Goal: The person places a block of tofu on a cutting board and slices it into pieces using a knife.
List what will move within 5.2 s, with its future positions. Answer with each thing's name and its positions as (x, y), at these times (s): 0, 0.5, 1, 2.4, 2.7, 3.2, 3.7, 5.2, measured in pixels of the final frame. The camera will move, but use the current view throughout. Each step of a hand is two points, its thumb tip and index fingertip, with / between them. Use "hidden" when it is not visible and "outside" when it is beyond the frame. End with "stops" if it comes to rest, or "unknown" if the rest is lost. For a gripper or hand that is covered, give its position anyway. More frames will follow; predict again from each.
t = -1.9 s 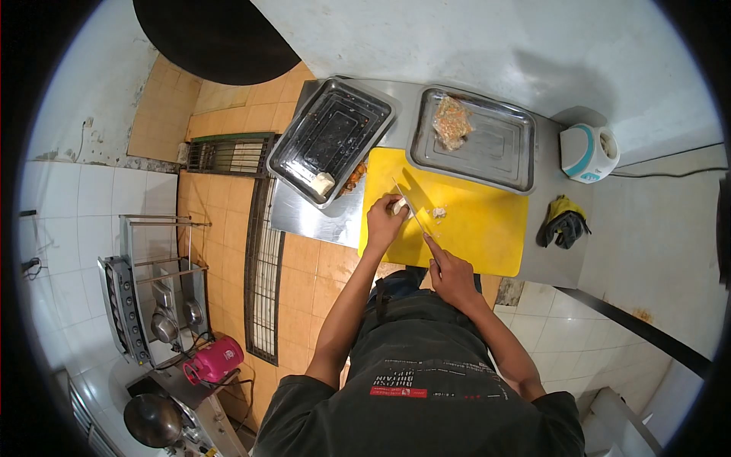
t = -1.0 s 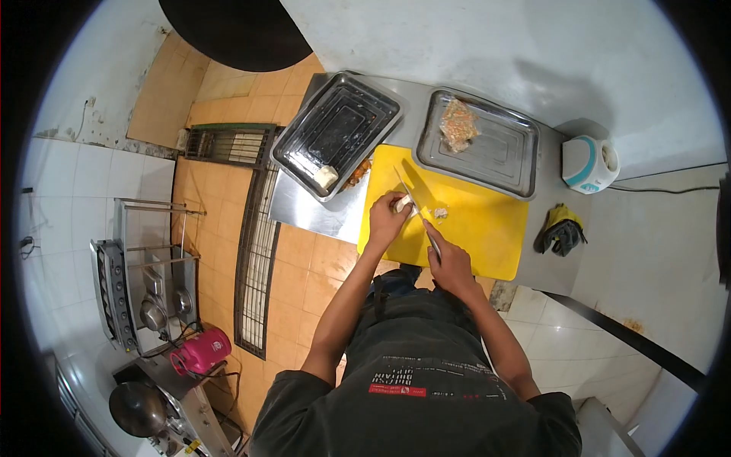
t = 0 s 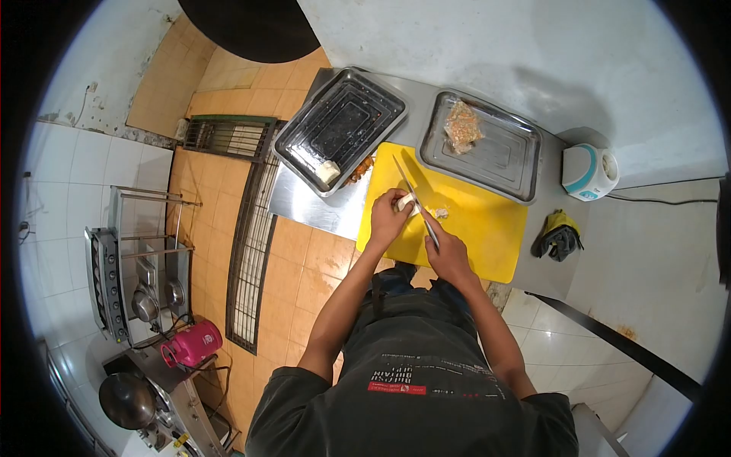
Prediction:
kitchen knife: (418, 203) (427, 224) (432, 232) (425, 223) (421, 214) (417, 206) (417, 205) (426, 222)
right hand: (428, 240)/(424, 210) (437, 263)/(435, 233) (446, 280)/(442, 248) (434, 261)/(432, 231) (431, 253)/(428, 224) (427, 244)/(424, 216) (425, 242)/(421, 213) (434, 256)/(430, 230)

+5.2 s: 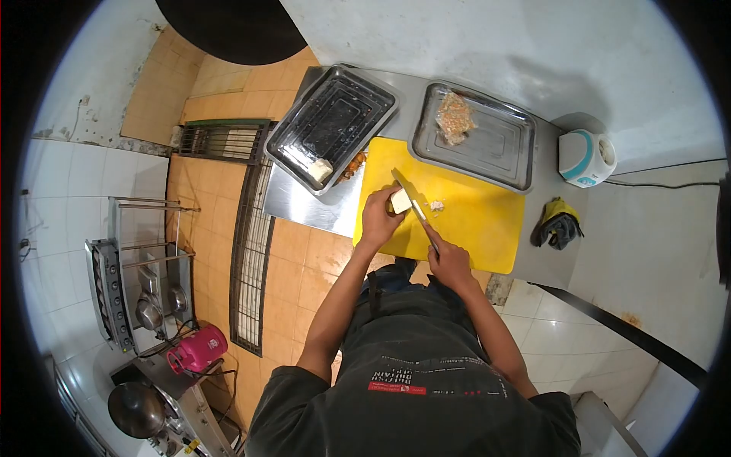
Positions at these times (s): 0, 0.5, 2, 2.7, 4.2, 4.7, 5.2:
kitchen knife: (421, 216) (432, 217) (444, 240) (430, 217) (430, 210) (416, 217) (416, 220)
left hand: (404, 213)/(399, 188) (405, 215)/(399, 188) (412, 200)/(408, 186) (402, 199)/(395, 191) stops
right hand: (431, 250)/(426, 223) (441, 257)/(440, 231) (459, 274)/(463, 255) (433, 247)/(438, 224) (438, 242)/(440, 219) (424, 252)/(424, 226) (424, 259)/(423, 230)

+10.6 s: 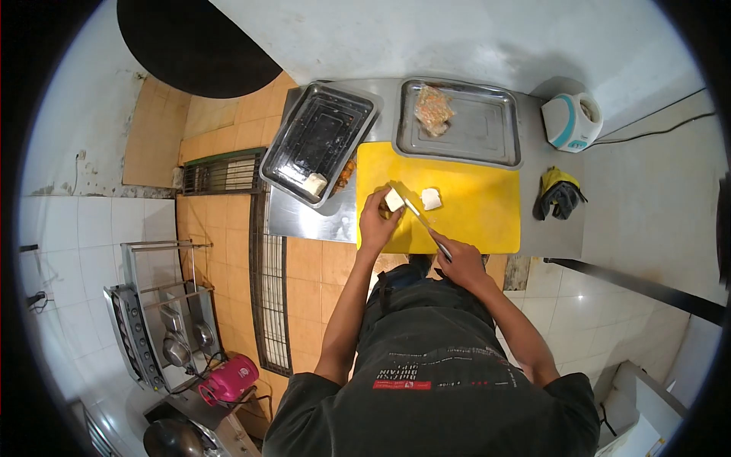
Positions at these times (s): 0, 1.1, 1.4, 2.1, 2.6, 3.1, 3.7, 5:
kitchen knife: (425, 224) (460, 230) (458, 240) (421, 201) (410, 212) (407, 210) (407, 211) (403, 205)
white tofu slice: hidden (437, 202) (422, 197) stops
left hand: (401, 210)/(390, 189) (445, 238)/(447, 212) (439, 231)/(433, 202) (399, 205)/(386, 191) (394, 197)/(385, 191) stops
right hand: (439, 253)/(431, 230) (477, 262)/(474, 235) (480, 272)/(477, 249) (439, 232)/(430, 205) (424, 243)/(415, 213) (421, 246)/(414, 216) (420, 246)/(414, 218) (414, 240)/(410, 211)

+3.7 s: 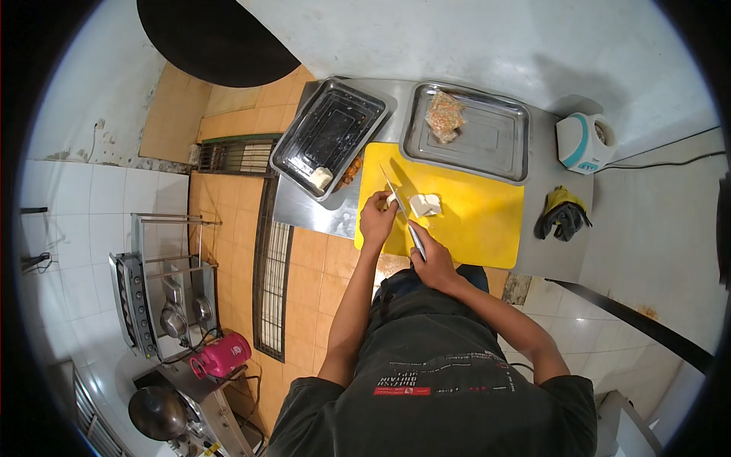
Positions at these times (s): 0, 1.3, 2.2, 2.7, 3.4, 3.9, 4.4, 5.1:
kitchen knife: (404, 215) (402, 209) (401, 208) (402, 208) (404, 211) (418, 226) (433, 223) (445, 232)
left hand: (395, 203)/(388, 195) (395, 201)/(388, 193) (395, 200)/(387, 192) (395, 202)/(388, 193) (396, 202)/(389, 193) (396, 202)/(388, 194) (423, 210)/(407, 180) (433, 212)/(416, 177)
right hand: (413, 251)/(411, 222) (409, 244)/(407, 215) (408, 238)/(406, 212) (409, 238)/(407, 213) (411, 243)/(410, 216) (431, 261)/(427, 236) (446, 253)/(441, 229) (461, 265)/(455, 242)

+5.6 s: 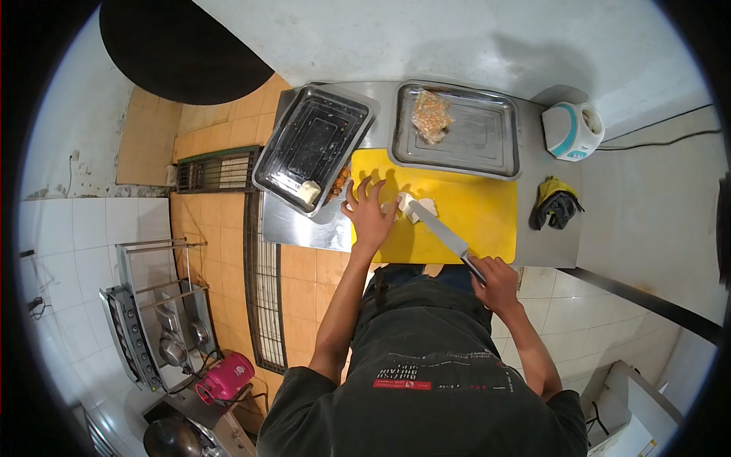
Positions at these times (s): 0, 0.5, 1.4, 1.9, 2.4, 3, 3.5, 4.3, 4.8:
kitchen knife: (451, 240) (414, 224) (403, 231) (402, 230) (401, 229) (400, 226) (397, 222) (400, 223) (422, 238)
left hand: (396, 200)/(381, 181) (387, 210)/(380, 200) stops
right hand: (476, 277)/(471, 256) (425, 256)/(422, 229) (415, 265)/(413, 237) (413, 263)/(412, 235) (413, 260)/(411, 234) (411, 258)/(410, 232) (409, 255)/(407, 230) (414, 257)/(410, 231) (439, 273)/(434, 248)

